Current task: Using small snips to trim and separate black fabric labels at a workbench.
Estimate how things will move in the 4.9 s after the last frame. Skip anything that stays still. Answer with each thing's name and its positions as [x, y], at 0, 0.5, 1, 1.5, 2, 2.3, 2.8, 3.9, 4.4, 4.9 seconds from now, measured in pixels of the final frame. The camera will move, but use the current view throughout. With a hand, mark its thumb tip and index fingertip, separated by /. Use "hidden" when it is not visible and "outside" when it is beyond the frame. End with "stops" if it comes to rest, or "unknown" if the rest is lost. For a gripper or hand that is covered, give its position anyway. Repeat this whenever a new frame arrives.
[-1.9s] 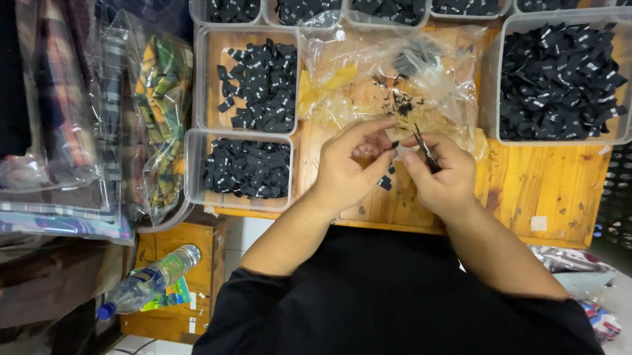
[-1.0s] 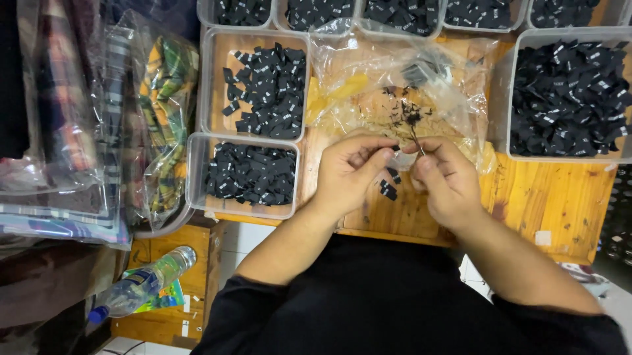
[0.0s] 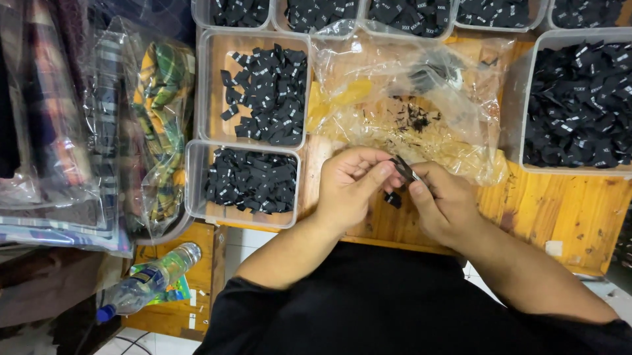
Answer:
small black thread snips: [407, 171] [405, 172] [405, 173] [406, 172] [406, 172] [405, 171] [420, 157] [416, 163] [437, 154] [406, 167]
black fabric label: [392, 161] [395, 164] [396, 164] [395, 163] [394, 163] [394, 162] [392, 154] [379, 153] [387, 156] [388, 157]
left hand: [390, 164]/[392, 158] [393, 169]/[394, 162] [392, 171]/[394, 164] [391, 169]/[393, 163] [390, 168]/[392, 162] [390, 165]/[391, 161] [384, 156]/[392, 148] [384, 159]/[377, 143] [383, 159]/[380, 152] [385, 160]/[377, 154]
right hand: [411, 174]/[397, 174] [414, 177]/[402, 186] [412, 176]/[404, 187] [408, 177]/[403, 186] [407, 178]/[404, 188] [409, 176]/[405, 186] [428, 165]/[414, 183] [424, 168]/[412, 177] [439, 158]/[433, 159] [414, 176]/[405, 182]

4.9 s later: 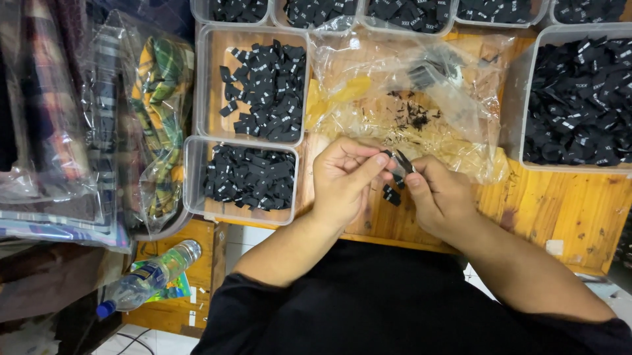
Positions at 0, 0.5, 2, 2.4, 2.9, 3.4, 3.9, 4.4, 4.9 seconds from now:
small black thread snips: [406, 165] [403, 167] [405, 164] [416, 156] [402, 163] [404, 164] [430, 154] [443, 159] [445, 168]
black fabric label: [387, 154] [393, 157] [394, 156] [395, 154] [393, 156] [394, 158] [395, 147] [387, 186] hidden
left hand: [385, 157]/[376, 151] [390, 160]/[376, 145] [393, 160]/[380, 145] [393, 157]/[382, 144] [390, 158]/[376, 143] [390, 160]/[378, 146] [367, 154]/[382, 136] [390, 208]/[389, 206] [269, 135]/[272, 112]
right hand: [413, 173]/[405, 180] [408, 174]/[400, 179] [407, 169]/[403, 181] [427, 160]/[411, 180] [408, 166]/[400, 177] [407, 168]/[400, 181] [440, 162]/[417, 175] [450, 170]/[428, 175] [448, 185]/[435, 176]

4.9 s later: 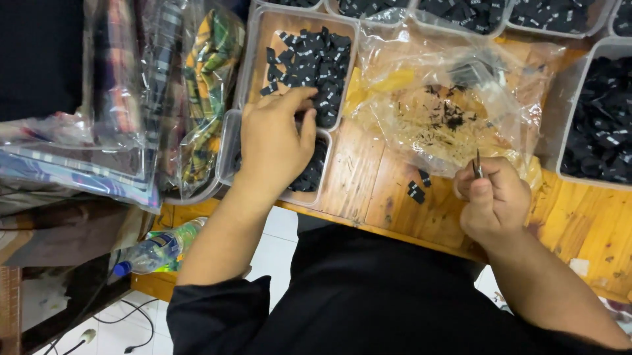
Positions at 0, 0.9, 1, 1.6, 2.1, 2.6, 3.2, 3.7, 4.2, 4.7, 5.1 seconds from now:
small black thread snips: [478, 168] [490, 169] [489, 167] [492, 168] [481, 176] [480, 169] [452, 167] stops
black fabric label: [419, 196] [411, 194] [409, 193] [409, 197] [437, 153] stops
left hand: [309, 114]/[315, 92] [415, 199]/[420, 199] [417, 201]/[417, 199] [419, 208]/[424, 206] [430, 155]/[434, 140] [442, 157]/[441, 135] [430, 148]/[435, 143] [432, 153]/[436, 149] stops
right hand: [480, 184]/[465, 176] [496, 179]/[466, 175] [496, 178]/[468, 176] [500, 180]/[469, 176] [465, 175]/[466, 164] [470, 169]/[461, 157] [454, 171]/[445, 173] [452, 168]/[444, 173] [452, 171]/[443, 177] stops

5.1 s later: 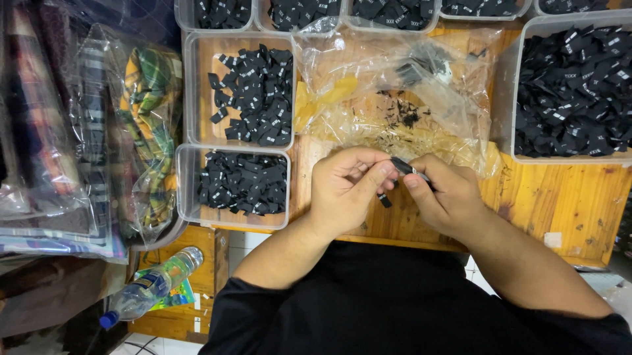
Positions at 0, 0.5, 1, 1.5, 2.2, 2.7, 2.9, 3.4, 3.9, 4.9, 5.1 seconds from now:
small black thread snips: [408, 169] [408, 171] [413, 156] [422, 162] [423, 166] [426, 165] [425, 165] [416, 164] [412, 164] [411, 169] [410, 169]
black fabric label: [393, 160] [392, 162] [393, 156] [384, 146] [379, 150] [384, 157] [378, 153] [380, 154] [387, 158] [395, 158] [395, 159]
left hand: [387, 164]/[391, 161] [390, 167]/[394, 167] [387, 158]/[395, 151] [382, 155]/[383, 138] [380, 159]/[378, 140] [380, 156]/[372, 149] [379, 154]/[368, 145] [385, 160]/[378, 142] [385, 160]/[385, 146] [391, 162]/[392, 154] [392, 162]/[392, 154]
right hand: [411, 173]/[406, 182] [408, 175]/[406, 184] [420, 159]/[411, 170] [428, 169]/[413, 177] [428, 173]/[413, 176] [425, 172]/[412, 173] [425, 169]/[413, 171] [418, 170]/[405, 173] [415, 169]/[401, 172] [401, 169]/[391, 175] [407, 167]/[397, 175]

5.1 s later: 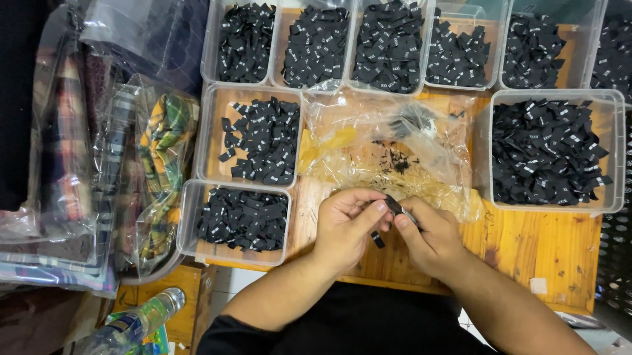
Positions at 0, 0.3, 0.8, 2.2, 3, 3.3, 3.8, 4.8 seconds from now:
small black thread snips: [401, 211] [400, 210] [398, 210] [419, 201] [417, 206] [421, 210] [422, 212] [416, 203]
black fabric label: [377, 240] [377, 240] [377, 240] [377, 240] [377, 240] [376, 241] [379, 243] [384, 193]
left hand: [384, 204]/[384, 197] [385, 203]/[385, 197] [383, 202]/[383, 197] [372, 199]/[383, 184] [312, 209]/[312, 196] [385, 253]/[388, 249] [382, 242]/[379, 243] [387, 193]/[389, 179]
right hand: [398, 209]/[389, 216] [393, 209]/[387, 218] [397, 210]/[391, 220] [421, 208]/[407, 218] [420, 212]/[408, 219] [422, 213]/[411, 221] [424, 213]/[413, 219] [419, 210]/[406, 218]

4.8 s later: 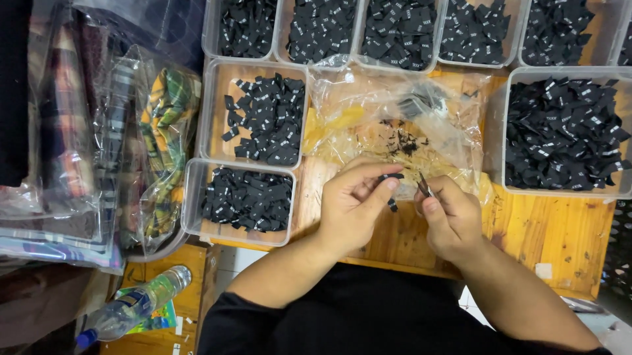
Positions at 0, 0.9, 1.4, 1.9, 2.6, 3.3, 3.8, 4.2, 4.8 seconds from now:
small black thread snips: [425, 187] [413, 193] [414, 194] [412, 195] [412, 196] [425, 185] [439, 191] [448, 182] [412, 193]
black fabric label: [392, 177] [399, 184] [400, 186] [399, 186] [399, 188] [391, 184] [410, 200] [412, 188] [397, 191]
left hand: [396, 176]/[398, 162] [396, 185]/[399, 180] [396, 187]/[401, 182] [394, 188]/[399, 185] [399, 189]/[400, 190] [387, 185]/[399, 195] [408, 200]/[417, 212] [408, 197]/[412, 174] [390, 180]/[395, 174]
right hand: [428, 195]/[414, 202] [412, 193]/[403, 201] [412, 195]/[406, 203] [410, 196]/[406, 205] [411, 195]/[407, 207] [421, 193]/[406, 190] [416, 199]/[412, 193] [423, 185]/[420, 183] [416, 199]/[396, 199]

